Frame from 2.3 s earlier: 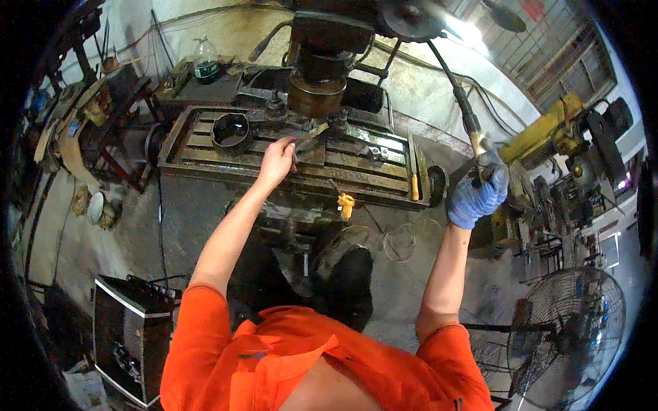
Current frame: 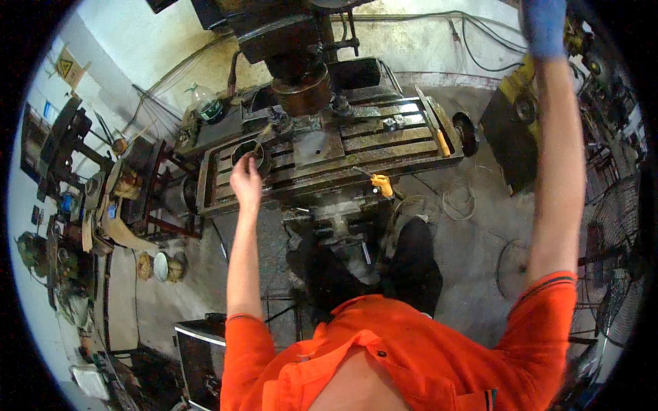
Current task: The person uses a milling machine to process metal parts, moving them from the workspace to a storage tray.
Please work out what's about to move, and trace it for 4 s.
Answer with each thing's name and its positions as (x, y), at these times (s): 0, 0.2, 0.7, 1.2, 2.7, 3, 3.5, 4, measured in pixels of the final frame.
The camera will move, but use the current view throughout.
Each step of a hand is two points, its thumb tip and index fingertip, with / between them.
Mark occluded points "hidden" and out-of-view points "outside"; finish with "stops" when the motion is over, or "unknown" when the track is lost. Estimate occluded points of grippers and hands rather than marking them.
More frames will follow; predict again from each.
wooden-handled oil brush: (260, 140) (239, 150) (242, 162) stops
yellow air blow gun: (381, 184) (381, 184) (378, 185) (341, 241) (323, 266) (308, 254) (313, 257) (292, 288)
small metal part: hidden hidden hidden (292, 232) (288, 245) (196, 341) hidden hidden
small metal part: hidden hidden hidden hidden hidden hidden (216, 382) (190, 335)
left hand: (253, 157)/(250, 153) (237, 166)/(232, 160) (228, 196)/(221, 191) (278, 229)/(284, 227) (280, 238)/(286, 230) (204, 343)/(195, 336) (219, 390)/(217, 388) (184, 338)/(185, 332)
right hand: outside (449, 124)/(451, 117) (371, 199)/(377, 189) (355, 249)/(375, 233) (339, 269)/(350, 259) (329, 266)/(341, 254) (335, 267)/(341, 256) (310, 296)/(314, 278)

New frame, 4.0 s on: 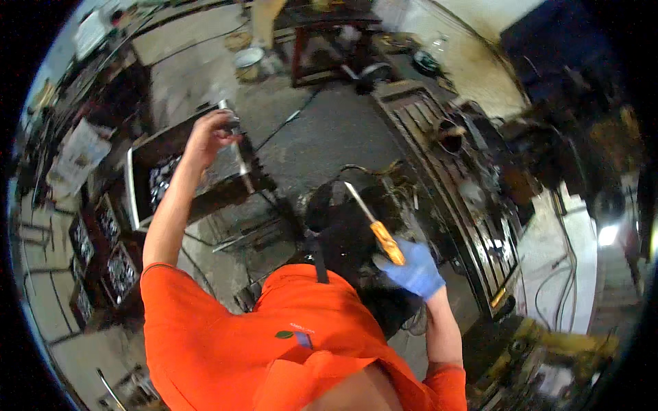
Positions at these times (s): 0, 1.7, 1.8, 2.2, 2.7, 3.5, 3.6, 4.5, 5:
yellow air blow gun: (386, 240) (457, 262) stops
milling machine feed lever: hidden hidden hidden (592, 282) (591, 285) (575, 288) (576, 283) (583, 309) (600, 304)
small metal part: (230, 123) (483, 183) (479, 180) (481, 184) (483, 184) (232, 112) (186, 124) hidden hidden
left hand: (225, 118)/(231, 116) (479, 186)/(479, 173) (479, 186)/(477, 173) (478, 187)/(473, 176) (478, 185)/(476, 174) (241, 118)/(243, 110) (193, 130)/(193, 123) (179, 160)/(177, 156) (174, 135)/(174, 136)
right hand: (378, 259)/(390, 251) (569, 303)/(574, 297) (618, 312)/(626, 302) (587, 346)/(586, 330) (578, 344)/(574, 328) (562, 327)/(563, 324) (560, 318)/(563, 321) (579, 326)/(583, 327) (595, 337)/(602, 329)

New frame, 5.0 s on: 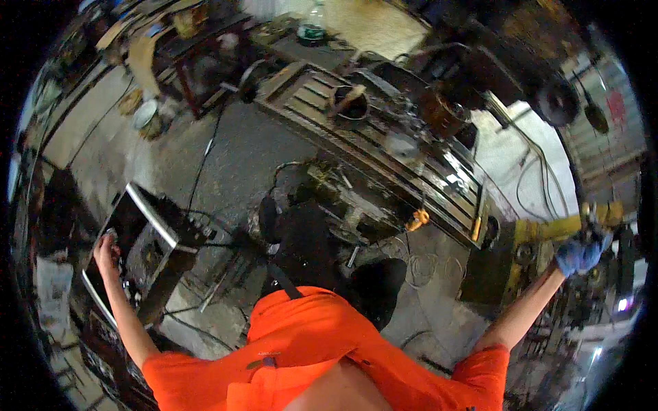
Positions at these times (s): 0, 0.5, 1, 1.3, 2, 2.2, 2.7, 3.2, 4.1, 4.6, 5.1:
yellow air blow gun: (418, 219) (418, 219) (416, 218) (459, 210) (415, 209) (423, 235) (456, 210) (420, 219) stops
milling machine feed lever: (588, 214) (626, 188) (626, 188) (626, 188) (626, 188) (626, 188) (626, 188) (626, 188) (585, 192) stops
small metal part: (110, 238) (168, 152) (195, 139) (192, 142) (323, 156) (379, 177) (408, 144) (410, 136) stops
left hand: (110, 233)/(111, 232) (168, 135)/(173, 138) (192, 130)/(194, 131) (190, 134)/(195, 133) (323, 169)/(326, 153) (379, 182)/(382, 164) (401, 149)/(406, 135) (406, 142)/(407, 136) (412, 138)/(400, 129) (412, 136)/(401, 127) (411, 135)/(404, 124)
right hand: (597, 236)/(601, 224) (593, 230)/(594, 218) (398, 222)/(399, 228) (432, 219)/(446, 210) (411, 222)/(420, 229) (416, 252)/(425, 258) (443, 219)/(444, 215) (424, 235)/(428, 231) (593, 254)/(584, 242) (588, 249)/(580, 234) (591, 245)/(581, 228)

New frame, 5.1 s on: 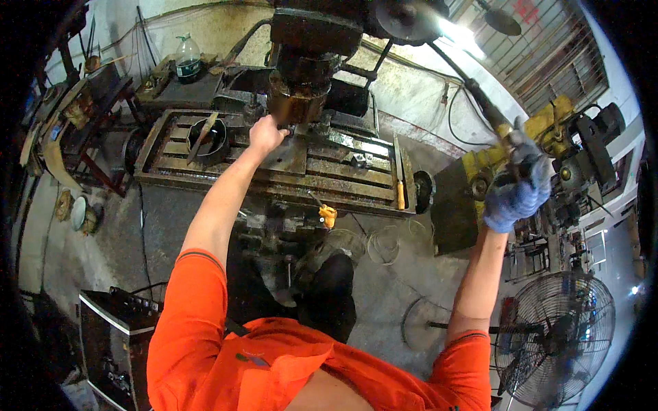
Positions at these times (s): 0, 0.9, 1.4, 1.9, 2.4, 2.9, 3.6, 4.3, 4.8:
wooden-handled oil brush: (203, 136) (196, 134) (201, 142) (173, 160) (255, 130) (268, 136) (195, 137) stops
milling machine feed lever: (489, 109) (481, 108) (482, 108) (479, 103) (476, 110) (471, 115) (457, 122) (468, 119) (519, 142)
small metal part: (287, 129) hidden hidden hidden hidden hidden hidden hidden (85, 264)
left hand: (287, 133)/(276, 124) (189, 155)/(188, 141) (187, 152)/(192, 145) (160, 168)/(165, 157) (245, 132)/(249, 128) (262, 142)/(264, 136) (181, 147)/(187, 142) (175, 153)/(179, 153) (89, 261)/(90, 259)
right hand: (540, 169)/(517, 150) (528, 170)/(511, 150) (529, 169)/(513, 148) (528, 171)/(513, 150) (523, 180)/(505, 161) (515, 184)/(494, 173) (488, 184)/(471, 175) (510, 188)/(487, 175) (529, 157)/(524, 142)

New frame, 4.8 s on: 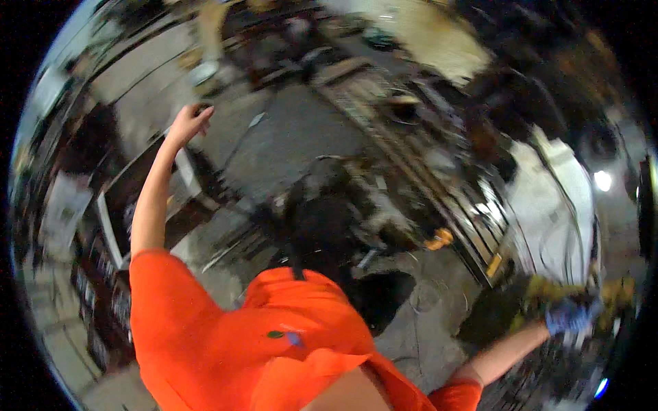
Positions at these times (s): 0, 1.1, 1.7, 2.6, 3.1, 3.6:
yellow air blow gun: (440, 239) (440, 239) (446, 233) (444, 208) (448, 206) (466, 231)
milling machine feed lever: (594, 283) (640, 221) stops
small metal part: hidden hidden (169, 127) (303, 134) (397, 154) (452, 155)
left hand: (211, 109)/(209, 108) (139, 208)/(137, 206) (164, 116)/(168, 112) (307, 124)/(302, 127) (412, 155)/(397, 148) (444, 159)/(447, 153)
right hand: (593, 297)/(596, 285) (485, 284)/(483, 280) (434, 235)/(441, 234) (425, 218)/(432, 230) (438, 220)/(443, 230) (451, 230)/(455, 227)

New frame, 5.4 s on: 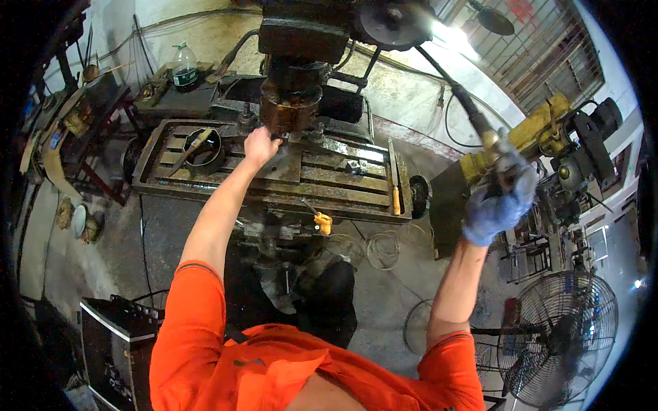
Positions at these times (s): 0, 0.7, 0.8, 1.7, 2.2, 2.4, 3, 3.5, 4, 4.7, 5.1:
milling machine feed lever: (471, 109) (445, 103) (446, 107) (432, 117) (429, 108) (471, 136) (503, 102) (546, 87) (528, 67) stops
small metal part: (280, 138) hidden hidden hidden hidden hidden (108, 374) hidden hidden hidden hidden
left hand: (279, 142)/(266, 142) (247, 139)/(247, 130) (243, 145)/(243, 136) (234, 215)/(228, 200) (132, 250)/(128, 241) (77, 299)/(77, 296) (114, 379)/(105, 372) (109, 358)/(107, 354) (107, 356)/(107, 358) (107, 369)/(106, 369) (108, 363)/(106, 362)
right hand: (526, 174)/(506, 169) (470, 154)/(470, 155) (466, 155)/(467, 155) (442, 173)/(439, 176) (442, 158)/(450, 149) (479, 180)/(480, 169) (523, 132)/(535, 115) (553, 115)/(557, 101) (528, 178)/(520, 162) (370, 232)/(368, 231) (318, 224)/(322, 225)

